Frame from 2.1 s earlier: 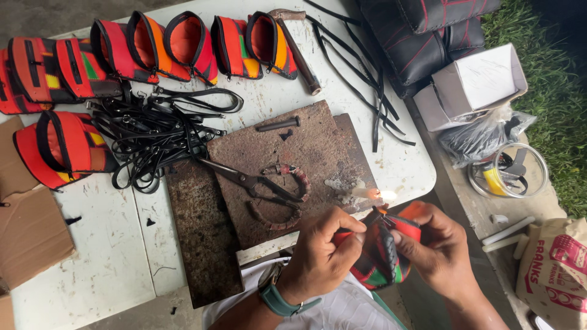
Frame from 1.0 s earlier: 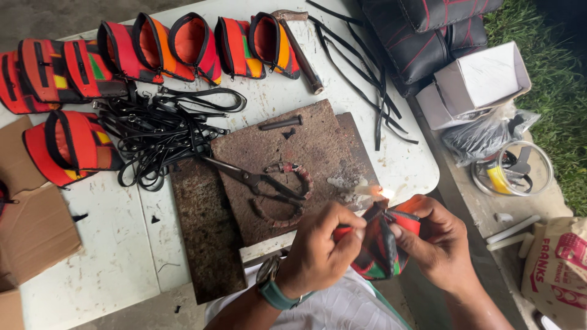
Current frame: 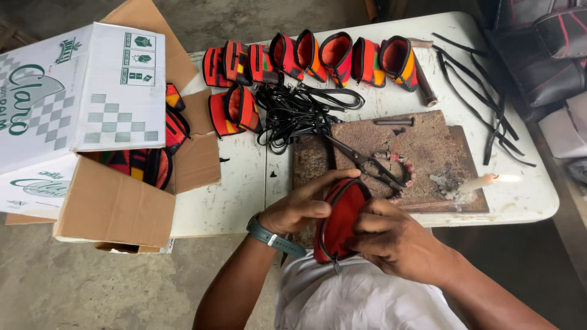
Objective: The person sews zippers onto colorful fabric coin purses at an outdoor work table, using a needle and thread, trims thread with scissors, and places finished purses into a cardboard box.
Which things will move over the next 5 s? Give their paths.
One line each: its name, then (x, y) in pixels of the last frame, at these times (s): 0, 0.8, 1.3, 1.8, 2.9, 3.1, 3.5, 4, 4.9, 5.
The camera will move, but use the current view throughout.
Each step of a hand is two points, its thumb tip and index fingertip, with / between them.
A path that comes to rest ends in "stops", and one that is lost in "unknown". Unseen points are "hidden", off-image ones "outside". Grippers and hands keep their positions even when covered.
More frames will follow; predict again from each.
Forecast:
red multicolor fabric coin purse: (339, 222) (350, 233) (346, 242) (339, 239) (318, 227) (315, 221) (337, 214) (342, 211) (327, 202) (321, 200)
scissors with cloth-wrapped handles: (365, 163) (365, 163) (365, 163) (365, 163) (363, 170) (384, 182) (394, 224) (399, 229) (375, 166) (368, 163)
left hand: (323, 209)/(354, 173) (353, 203)/(353, 198) (351, 204)/(344, 202) (342, 208)/(336, 202) (331, 201)/(332, 199) (328, 194)/(329, 195) (349, 183)/(349, 185) (354, 178)/(352, 177) (330, 171)/(329, 170) (320, 168)/(320, 167)
right hand: (356, 258)/(349, 250) (367, 213)/(361, 186) (356, 220)/(358, 206) (367, 181)/(365, 173) (377, 186)/(390, 171) (385, 218)/(385, 204) (398, 244)/(389, 238) (400, 246)/(391, 244) (372, 182)/(390, 162) (366, 175)/(382, 154)

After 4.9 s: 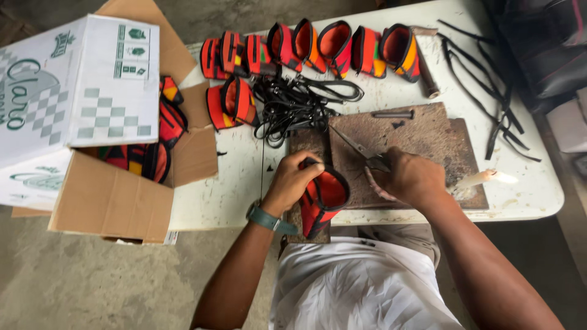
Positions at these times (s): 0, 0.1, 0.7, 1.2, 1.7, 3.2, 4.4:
red multicolor fabric coin purse: (321, 197) (315, 194) (301, 185) (289, 195) (307, 196) (462, 243) (491, 222)
scissors with cloth-wrapped handles: (371, 160) (365, 157) (363, 151) stops
dark metal bolt-shaped punch: (393, 115) (393, 115) (372, 115) hidden hidden (495, 249) hidden
left hand: (324, 165)/(324, 164) (314, 162)/(314, 161) (287, 153)/(284, 150) (281, 164)/(292, 162) (302, 177)/(302, 182) (456, 247)/(461, 234) (478, 202)/(482, 194)
right hand: (368, 176)/(387, 156) (361, 170)/(379, 148) (354, 114)/(350, 105) (292, 186)/(289, 172) (299, 184)/(300, 179) (480, 249)/(500, 243) (517, 221)/(506, 214)

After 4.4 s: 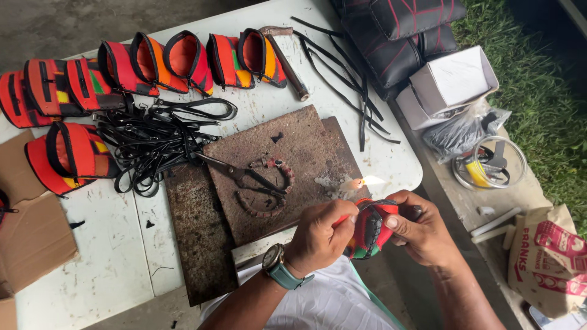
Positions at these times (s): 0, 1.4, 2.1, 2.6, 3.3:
red multicolor fabric coin purse: (370, 227) (347, 247) (198, 255) (194, 245) (178, 261)
left hand: (353, 217)/(353, 210) (339, 252)/(344, 253) (188, 256)/(187, 260) (182, 251)/(179, 246) (165, 285)/(165, 271)
right hand: (390, 217)/(383, 208) (363, 243)/(352, 231) (216, 256)/(215, 249) (206, 246)/(206, 237) (181, 271)/(176, 263)

